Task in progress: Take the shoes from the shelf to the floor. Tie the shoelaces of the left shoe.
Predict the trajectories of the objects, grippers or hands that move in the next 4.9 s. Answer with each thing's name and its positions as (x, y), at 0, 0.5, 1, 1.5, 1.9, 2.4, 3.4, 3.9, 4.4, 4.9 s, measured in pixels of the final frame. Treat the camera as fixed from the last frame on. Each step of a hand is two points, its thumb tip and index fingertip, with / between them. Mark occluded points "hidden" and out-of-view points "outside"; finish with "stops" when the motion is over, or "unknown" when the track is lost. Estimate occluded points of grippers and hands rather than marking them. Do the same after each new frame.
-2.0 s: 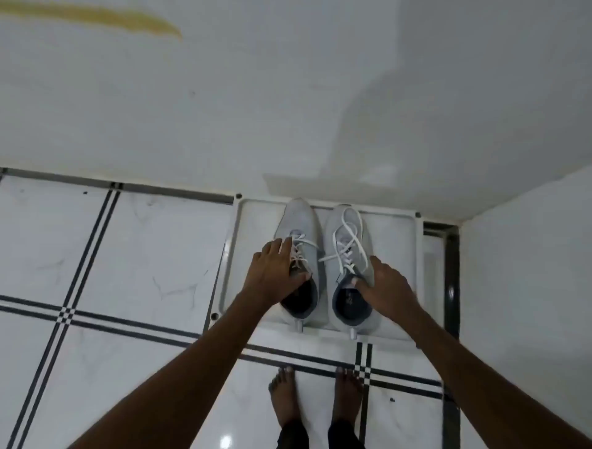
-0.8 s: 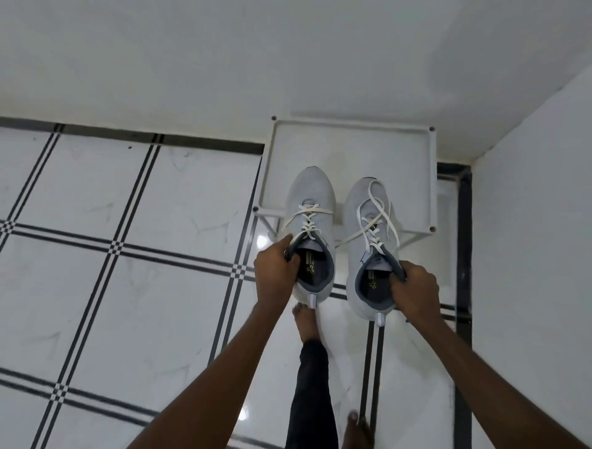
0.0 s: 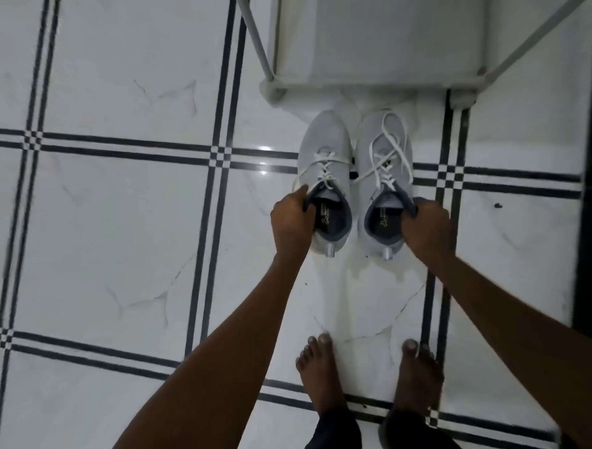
grey sneaker with white laces: (326, 181) (298, 180) (289, 188) (285, 189) (285, 190) (287, 185) (285, 190) stops
left hand: (305, 208)/(311, 193) (288, 197)/(283, 188) (277, 190)/(277, 191) (274, 190)/(272, 191) (267, 172)/(270, 178) (276, 178)/(275, 175) (256, 180)/(248, 203) (273, 150)/(284, 152) (276, 155)/(276, 158) (260, 147)/(268, 149)
right hand: (409, 212)/(408, 219) (380, 198)/(394, 179) (290, 177)/(291, 178) (289, 187)/(290, 189) (298, 169)/(286, 169) (323, 152)/(320, 156) (314, 182)/(320, 185) (288, 114)/(277, 124) (279, 156)/(274, 161) (297, 149)/(293, 152)

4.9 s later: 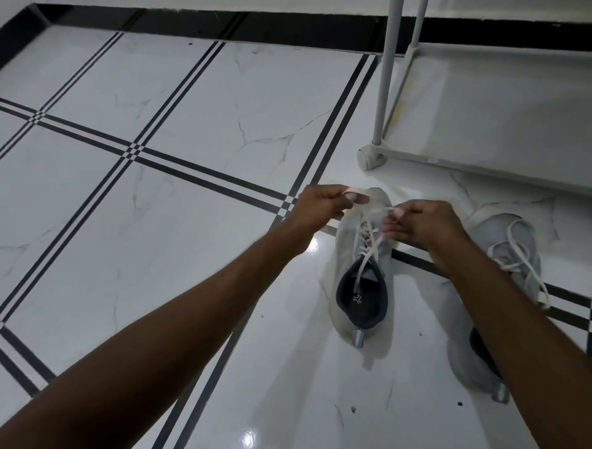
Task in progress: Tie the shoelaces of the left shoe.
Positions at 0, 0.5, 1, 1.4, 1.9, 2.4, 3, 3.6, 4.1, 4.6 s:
grey sneaker with white laces: (364, 264) (353, 235) (353, 236) (351, 246) (353, 250) (353, 252) (351, 252) (352, 255) (355, 261) (353, 261)
left hand: (354, 198)/(362, 203) (334, 235)/(312, 217) (343, 243)/(338, 239) (308, 252)/(319, 256) (309, 260)/(309, 264) (352, 205)/(356, 214) (350, 226)/(356, 228) (359, 233)/(355, 238) (358, 240)/(360, 240) (325, 248)/(328, 251)
right hand: (395, 215)/(390, 217) (399, 236)/(392, 219) (372, 232)/(371, 234) (399, 254)/(384, 247) (393, 258)/(393, 260) (362, 217)/(361, 222) (362, 224)/(354, 216) (364, 235)/(365, 232) (364, 245)/(353, 243) (392, 241)/(387, 242)

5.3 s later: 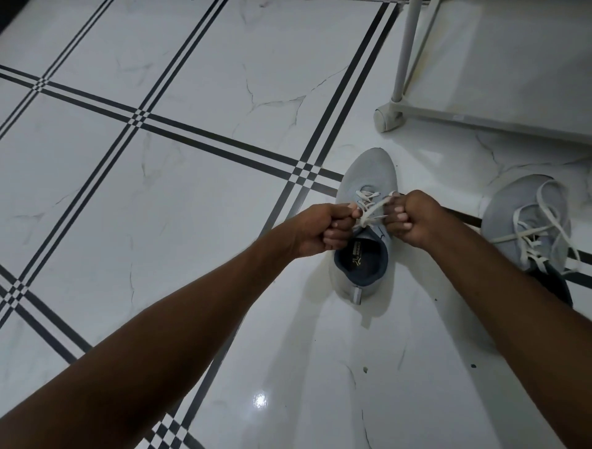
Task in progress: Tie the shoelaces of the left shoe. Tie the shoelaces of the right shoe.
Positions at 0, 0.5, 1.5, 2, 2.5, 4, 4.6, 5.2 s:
grey sneaker with white laces: (365, 223) (357, 229) (379, 223) stops
grey sneaker with white laces: (528, 261) (528, 261) (543, 269) (544, 268) (536, 270) (570, 238) (559, 239) (528, 245)
left hand: (354, 214)/(357, 219) (337, 223)/(341, 225) (511, 250)/(524, 239) (478, 242)/(486, 254) (484, 240)/(458, 269) (563, 187)/(572, 185) (514, 186)/(527, 189) (457, 213)/(470, 220)
right hand: (392, 212)/(394, 201) (381, 208)/(374, 209) (575, 269)/(555, 266) (589, 284)/(573, 289) (584, 262)/(586, 281) (575, 206)/(549, 208) outside outside

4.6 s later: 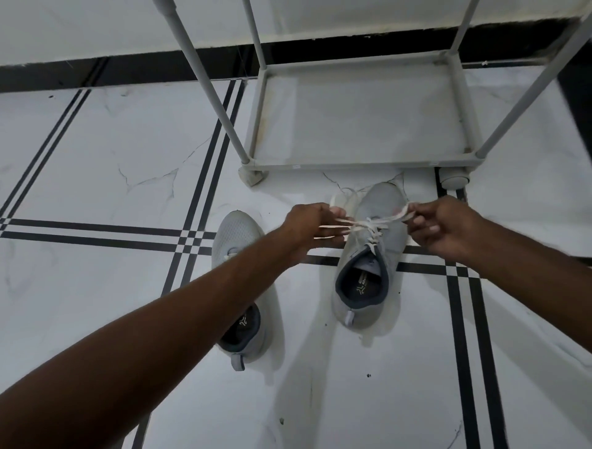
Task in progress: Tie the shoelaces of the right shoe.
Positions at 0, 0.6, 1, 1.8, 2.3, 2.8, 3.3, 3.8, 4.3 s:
grey sneaker with white laces: (371, 252) (364, 258) (354, 260) (354, 260) (355, 260) (355, 262) (352, 266) stops
left hand: (337, 216)/(344, 217) (314, 245)/(320, 250) (302, 254)/(311, 256) (335, 258)/(339, 258) (336, 267)/(335, 262) (319, 272)/(323, 269) (324, 241)/(326, 246) (344, 231)/(353, 227) (347, 245)/(353, 239)
right hand: (412, 213)/(409, 209) (430, 226)/(426, 232) (416, 228)/(407, 229) (374, 262)/(371, 259) (376, 253)/(377, 256) (393, 263)/(386, 264) (385, 253)/(380, 254) (356, 243)/(351, 236) (356, 242)/(344, 232)

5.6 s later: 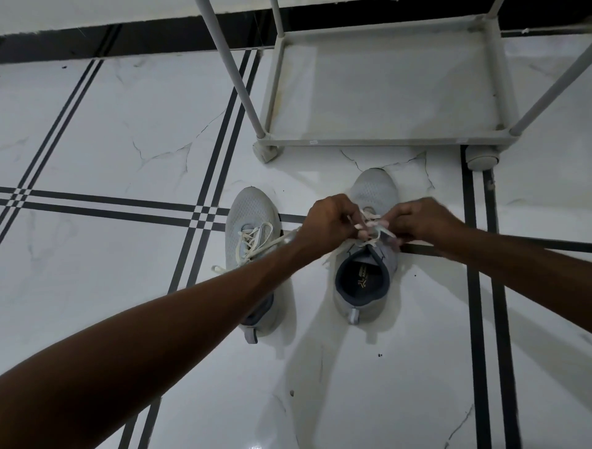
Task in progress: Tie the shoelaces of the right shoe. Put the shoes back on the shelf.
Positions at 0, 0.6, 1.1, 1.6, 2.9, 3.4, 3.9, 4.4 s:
grey sneaker with white laces: (253, 258) (253, 258) (253, 258) (253, 258) (269, 252) (196, 154) hidden hidden
grey sneaker with white laces: (366, 245) (367, 245) (367, 244) (371, 252) (325, 244) (334, 133) hidden hidden
left hand: (364, 236)/(358, 230) (351, 210)/(360, 219) (349, 225)/(353, 226) (351, 242)/(352, 242) (261, 290)/(257, 280) (173, 254)/(185, 202) unknown
right hand: (387, 227)/(385, 227) (380, 209)/(375, 206) (385, 218)/(377, 207) (385, 218)/(375, 213) (342, 273)/(343, 252) (389, 202)/(376, 148) unknown

